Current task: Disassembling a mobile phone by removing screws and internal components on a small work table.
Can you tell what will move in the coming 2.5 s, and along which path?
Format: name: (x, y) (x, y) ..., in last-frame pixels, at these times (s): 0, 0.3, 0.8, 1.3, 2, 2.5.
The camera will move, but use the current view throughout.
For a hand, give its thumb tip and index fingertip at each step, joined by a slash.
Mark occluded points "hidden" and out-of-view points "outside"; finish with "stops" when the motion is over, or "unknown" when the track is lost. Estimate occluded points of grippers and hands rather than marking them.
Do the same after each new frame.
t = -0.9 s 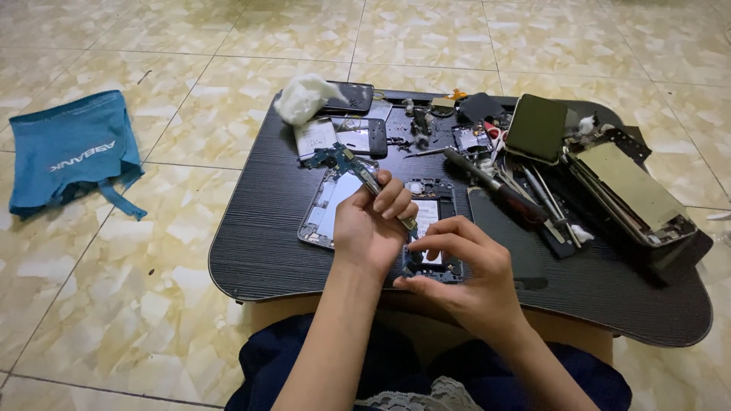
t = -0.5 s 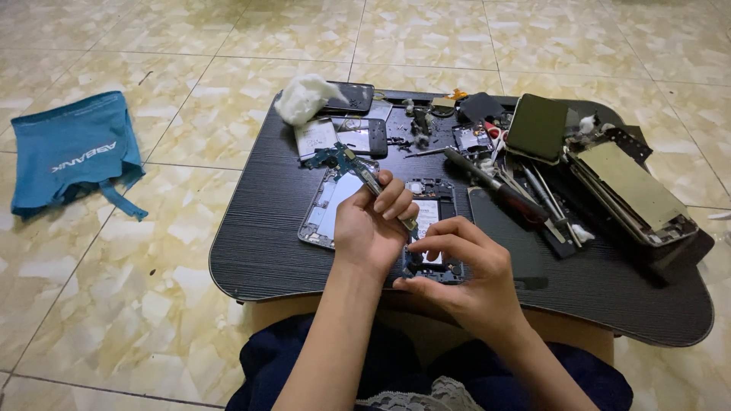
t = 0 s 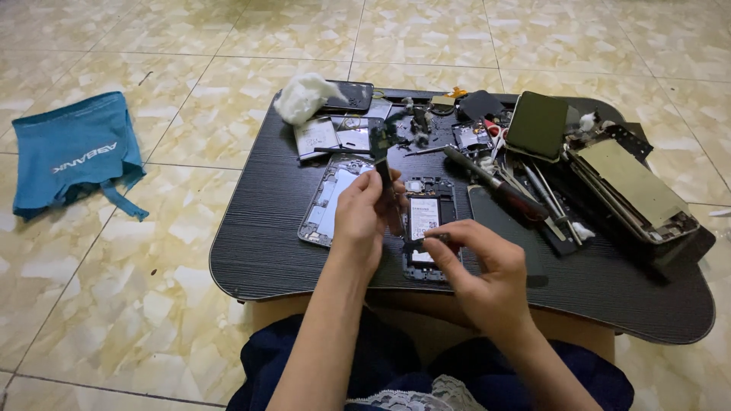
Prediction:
blue-green phone motherboard: (386, 186) (393, 210) (398, 220) stops
left hand: (373, 171)/(395, 173) (382, 185)/(388, 191) (389, 200)/(386, 196) (393, 202)/(388, 197) (393, 205)/(387, 202) (391, 205)/(389, 205)
right hand: (427, 248)/(426, 240) (441, 242)/(438, 244) (491, 215)/(477, 229) (489, 218)/(476, 231) (488, 220)/(476, 233) (487, 225)/(477, 230)

